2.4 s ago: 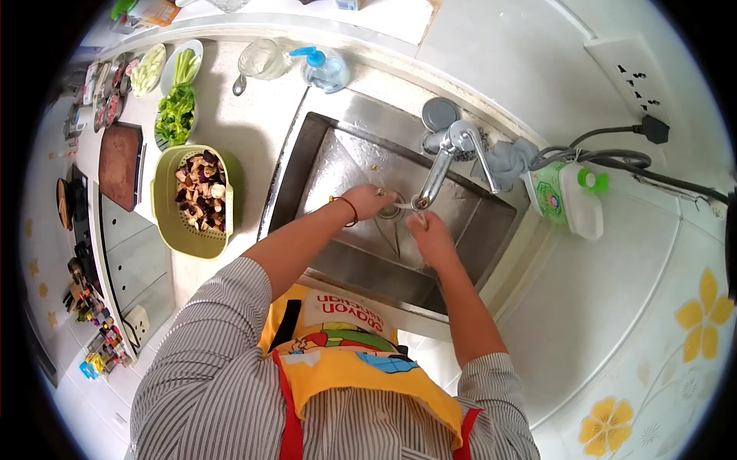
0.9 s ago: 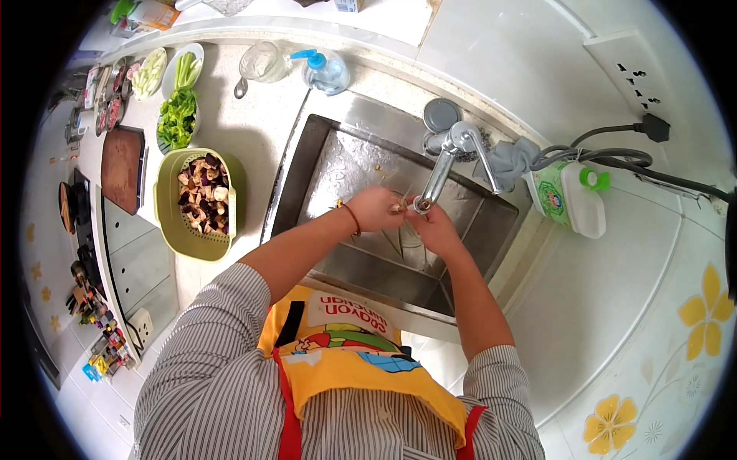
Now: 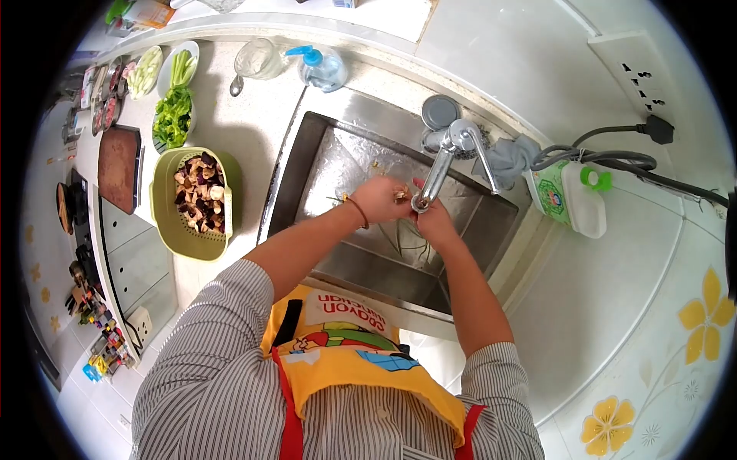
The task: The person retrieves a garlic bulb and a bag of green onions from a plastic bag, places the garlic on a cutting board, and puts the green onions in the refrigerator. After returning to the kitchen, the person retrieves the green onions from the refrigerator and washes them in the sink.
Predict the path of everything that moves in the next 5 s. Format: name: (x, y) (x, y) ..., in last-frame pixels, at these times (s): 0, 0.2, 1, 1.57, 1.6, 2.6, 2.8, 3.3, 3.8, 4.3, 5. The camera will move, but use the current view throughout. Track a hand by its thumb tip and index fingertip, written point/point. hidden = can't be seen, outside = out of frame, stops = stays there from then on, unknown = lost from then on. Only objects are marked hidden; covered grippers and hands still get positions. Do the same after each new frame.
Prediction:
bunch of green onions: (407, 221) (405, 221) (404, 228) (404, 228) (404, 230) (418, 239) (418, 232) (400, 234) (476, 228) (483, 259) (495, 266)
left hand: (412, 208)/(406, 202) (396, 188)/(385, 189) (407, 197)/(408, 203) (403, 214)/(398, 209) (402, 215)/(397, 210) (366, 207)/(366, 204) (391, 203)/(393, 194) (401, 202)/(413, 207) (339, 233)/(339, 217) (390, 197)/(389, 195) (403, 206)/(410, 197)
right hand: (412, 201)/(413, 181) (414, 208)/(421, 192) (411, 213)/(411, 212) (410, 224)/(414, 217) (410, 224)/(414, 217) (425, 241)/(427, 241) (419, 216)/(417, 219) (415, 185)/(414, 186) (515, 217)/(508, 215) (489, 243)/(493, 240) (524, 256)/(523, 253)

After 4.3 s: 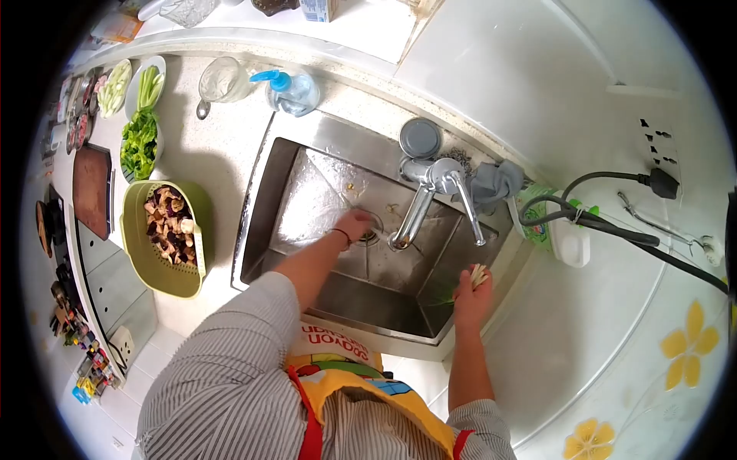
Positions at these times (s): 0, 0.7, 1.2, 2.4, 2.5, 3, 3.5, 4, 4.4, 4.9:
bunch of green onions: (463, 289) (476, 299) (464, 288) (392, 274) (391, 278) (387, 266) (389, 265) (386, 250) (386, 248) (411, 257)
left hand: (366, 221)/(365, 219) (379, 232)/(387, 222) (376, 268)/(392, 246) (385, 231)/(391, 225) (385, 234)/(389, 230) (381, 239)/(386, 226) (379, 232)/(379, 232) (385, 262)/(385, 252) (349, 266)/(345, 258) (386, 262)/(387, 252)
right hand: (469, 272)/(473, 268) (505, 289)/(504, 285) (475, 279)/(468, 277) (384, 246)/(389, 226) (382, 250)/(386, 226) (380, 254)/(385, 228) (385, 244)/(386, 223) (421, 215)/(411, 216) (462, 215)/(449, 218) (449, 234)/(441, 241)

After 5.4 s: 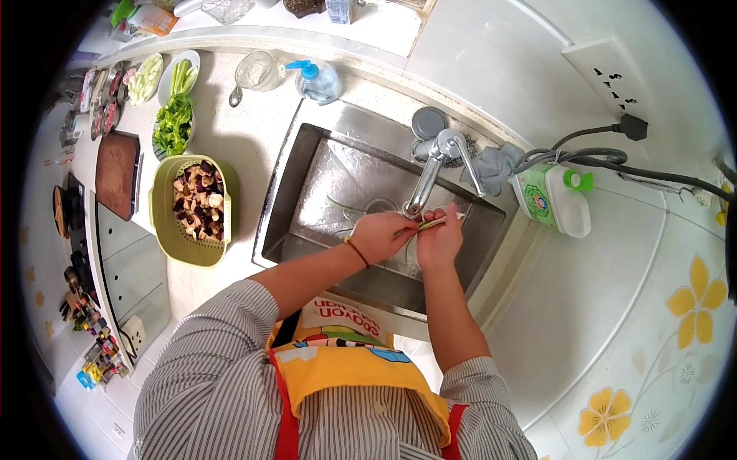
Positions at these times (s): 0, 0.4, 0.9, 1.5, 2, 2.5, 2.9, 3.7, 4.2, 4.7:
bunch of green onions: (426, 225) (416, 234) (414, 238) (418, 247) (402, 242) (406, 238) (411, 233) (485, 298) (430, 349) (398, 383)
chrome faucet lever handle: (470, 167) (470, 167) (470, 167) (470, 167) (470, 167) (470, 167) (470, 167) (470, 196) (467, 286) (467, 286)
left hand: (412, 233)/(414, 228) (405, 228)/(404, 226) (397, 231)/(397, 229) (373, 197)/(372, 194) (383, 198)/(388, 206) (397, 230)/(402, 217) (399, 222)/(403, 198) (466, 271)/(487, 222) (414, 351)/(412, 340) (380, 400)/(382, 387)
right hand: (446, 209)/(448, 210) (411, 226)/(429, 209) (402, 241)/(407, 223) (419, 223)/(413, 222) (416, 219)/(408, 216) (422, 221)/(417, 221) (393, 231)/(399, 217) (520, 284)/(515, 267) (478, 352)/(453, 345) (434, 379)/(420, 350)

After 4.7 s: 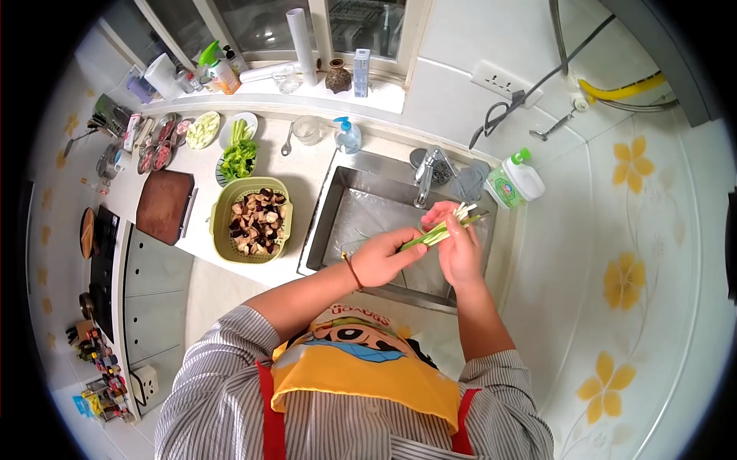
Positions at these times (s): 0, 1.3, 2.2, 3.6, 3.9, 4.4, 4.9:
bunch of green onions: (433, 235) (391, 226) (397, 230) (391, 228) stops
left hand: (424, 252)/(424, 252) (399, 220)/(402, 225) (409, 225)/(409, 231) (398, 221)/(402, 225) (401, 224)/(404, 229) (399, 223)/(402, 227) (397, 228)/(399, 235)
right hand: (452, 218)/(439, 206) (456, 158)/(445, 160) (408, 216)/(403, 216) (407, 212)/(401, 217) (410, 212)/(407, 217) (405, 213)/(403, 216) (430, 213)/(427, 213)

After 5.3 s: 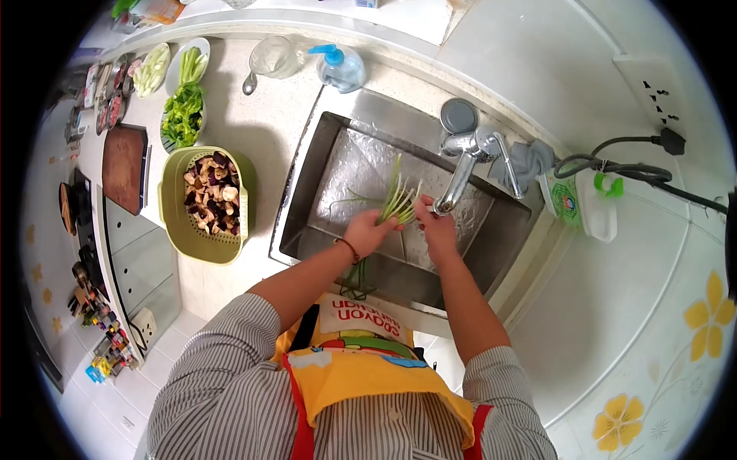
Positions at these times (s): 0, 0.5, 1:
left hand: (394, 221)/(397, 227) (390, 236)/(392, 241) (390, 227)/(393, 234)
right hand: (420, 205)/(421, 203) (460, 182)/(454, 184) (415, 208)/(415, 208)

